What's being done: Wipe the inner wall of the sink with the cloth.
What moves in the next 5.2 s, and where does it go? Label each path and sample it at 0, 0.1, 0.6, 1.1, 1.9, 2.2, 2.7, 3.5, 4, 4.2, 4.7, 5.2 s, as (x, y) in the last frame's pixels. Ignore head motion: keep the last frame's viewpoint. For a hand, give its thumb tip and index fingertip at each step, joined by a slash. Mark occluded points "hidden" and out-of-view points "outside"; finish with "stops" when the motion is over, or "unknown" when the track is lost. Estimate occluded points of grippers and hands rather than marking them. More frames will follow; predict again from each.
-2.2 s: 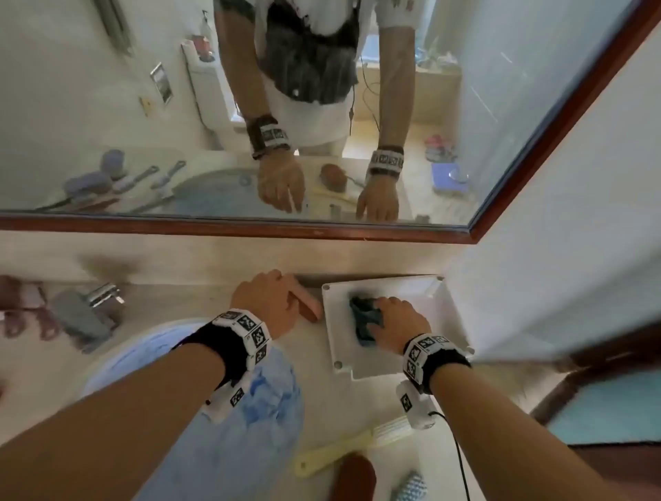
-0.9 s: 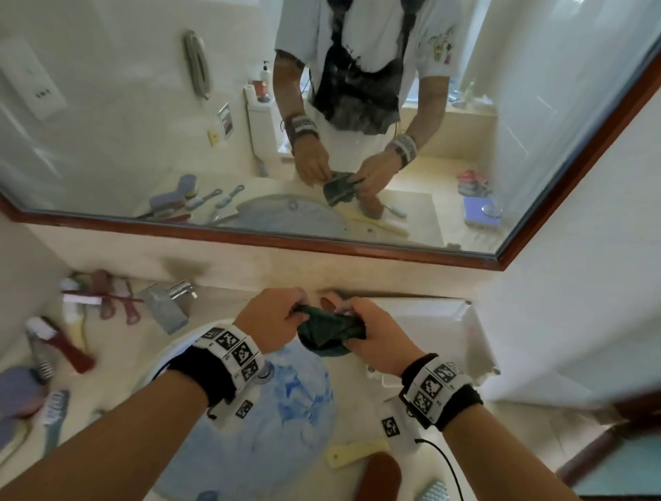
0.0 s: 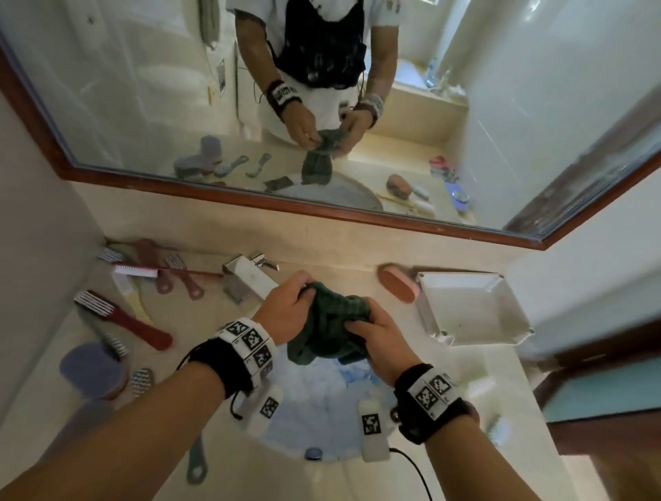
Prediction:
dark green cloth: (328, 324) (326, 329) (316, 353) (323, 348) (312, 362) (305, 341) (291, 317) (286, 308) (285, 307) (267, 315) (272, 314) (260, 322)
left hand: (313, 288)/(317, 293) (316, 295)/(323, 301) (298, 318)/(298, 305) (313, 355)/(320, 341) (242, 388)/(232, 343) (218, 417)/(210, 343) stops
right hand: (345, 325)/(343, 312) (330, 332)/(329, 314) (319, 345)/(313, 338) (322, 367)/(324, 317) (312, 362)/(317, 347) (309, 340)/(312, 333) (291, 317)/(300, 312) (285, 306)/(292, 300) (282, 309)/(295, 301) (264, 315)/(272, 306) (273, 311)/(275, 305) (267, 317)/(268, 309)

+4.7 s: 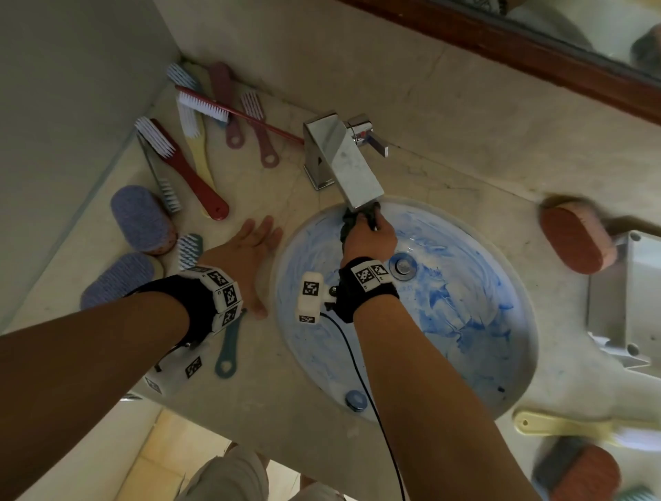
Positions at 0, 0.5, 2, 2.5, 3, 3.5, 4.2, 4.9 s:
dark green cloth: (358, 218) (340, 222) (295, 258) (290, 271) (293, 263) (287, 289) (286, 316) (290, 330)
left hand: (263, 317)/(277, 228) (263, 317)/(276, 227) (261, 317)/(277, 228) (261, 317)/(278, 228) (261, 317)/(278, 228) (260, 318)/(277, 227) (272, 352)/(270, 266) (271, 356)/(265, 263)
right hand: (360, 214)/(366, 206) (350, 219)/(355, 209) (300, 256)/(299, 237) (294, 265)/(291, 251) (299, 259)/(296, 244) (291, 283)/(285, 269) (294, 313)/(284, 299) (304, 331)/(281, 316)

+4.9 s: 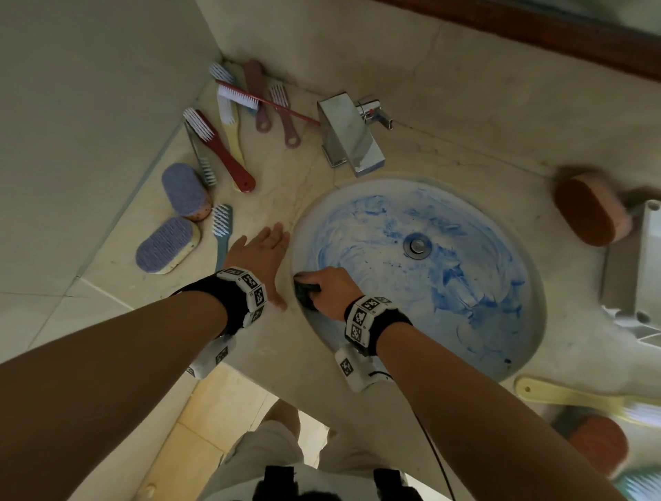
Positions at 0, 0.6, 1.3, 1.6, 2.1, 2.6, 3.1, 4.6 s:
dark green cloth: (305, 292) (313, 303) (309, 297) (311, 301) (316, 310) (308, 295) (310, 285) (316, 303)
right hand: (316, 293)/(297, 279) (312, 297)/(308, 285) (310, 293)/(306, 283) (314, 293)/(308, 284) (321, 303)/(313, 295) (315, 293)/(308, 287) (319, 282)/(312, 281) (326, 297)/(315, 291)

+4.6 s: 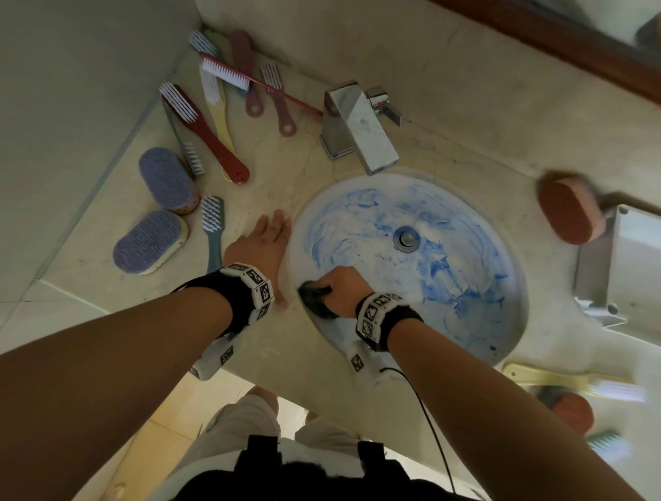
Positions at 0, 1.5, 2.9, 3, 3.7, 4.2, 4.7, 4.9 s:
dark green cloth: (315, 300) (327, 322) (339, 339) (332, 322) (380, 353) (373, 346) (348, 339) (353, 340)
left hand: (283, 311)/(285, 220) (282, 310)/(286, 217) (315, 352)/(284, 268) stops
right hand: (326, 294)/(312, 287) (336, 322)/(328, 312) (351, 326)/(328, 322) (350, 319)/(326, 314) (391, 344)/(373, 346) (381, 338)/(366, 339) (364, 332)/(342, 328) (369, 334)/(347, 332)

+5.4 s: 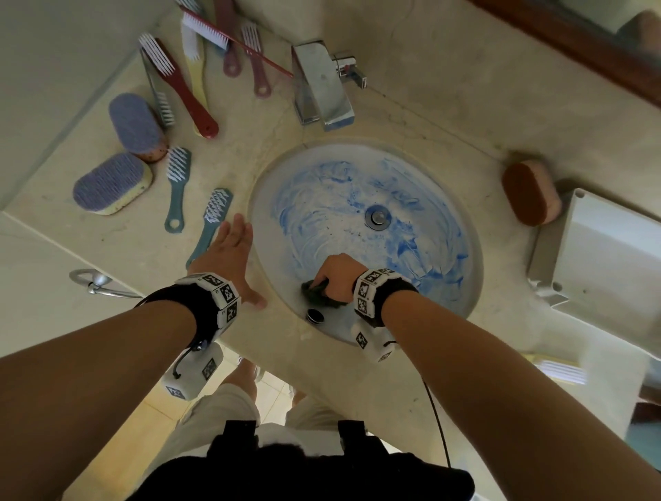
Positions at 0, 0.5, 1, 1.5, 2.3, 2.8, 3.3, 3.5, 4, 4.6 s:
dark green cloth: (319, 293) (325, 316) (307, 308) (311, 314) (312, 309) (343, 331) (348, 332) (352, 333) (371, 337) (368, 324)
left hand: (264, 307)/(245, 222) (264, 307)/(246, 221) (265, 306)/(246, 221) (265, 306)/(246, 220) (264, 305)/(246, 220) (270, 306)/(241, 232) (278, 327)/(240, 240) (277, 328)/(240, 239) (278, 329)/(241, 239) (275, 304)/(245, 234)
right hand: (331, 285)/(313, 285) (341, 310)/(316, 305) (323, 303)/(299, 300) (324, 308)/(301, 302) (327, 304)/(305, 301) (358, 327)/(346, 331) (357, 323)/(340, 328) (357, 326)/(344, 328) (372, 331)/(363, 329) (378, 321)/(363, 314)

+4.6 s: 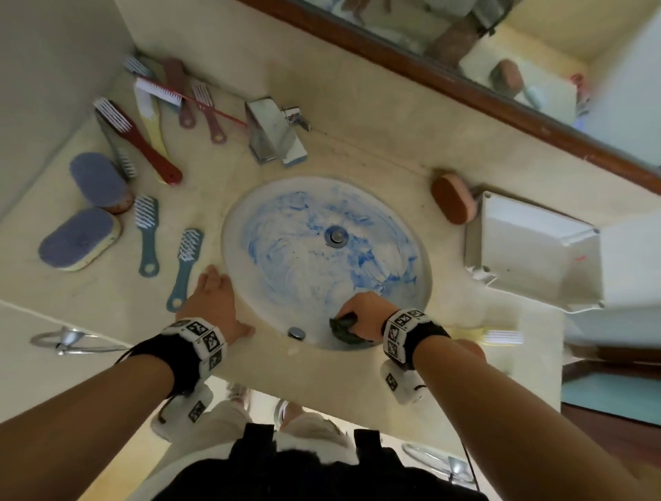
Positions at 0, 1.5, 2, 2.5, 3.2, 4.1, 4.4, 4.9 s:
dark green cloth: (346, 329) (339, 296) (334, 308) (351, 334) (358, 335) (397, 319) (383, 327) (390, 326)
left hand: (260, 326)/(222, 267) (341, 297)/(355, 292) (336, 300)/(331, 296) (350, 348)/(351, 326) (348, 340)/(360, 329) (393, 327)/(401, 313) (379, 336)/(387, 323) (388, 329)/(392, 316)
right hand: (354, 324)/(340, 321) (352, 307)/(355, 297) (366, 376)/(419, 331) (365, 379)/(419, 327) (367, 385)/(417, 327) stops

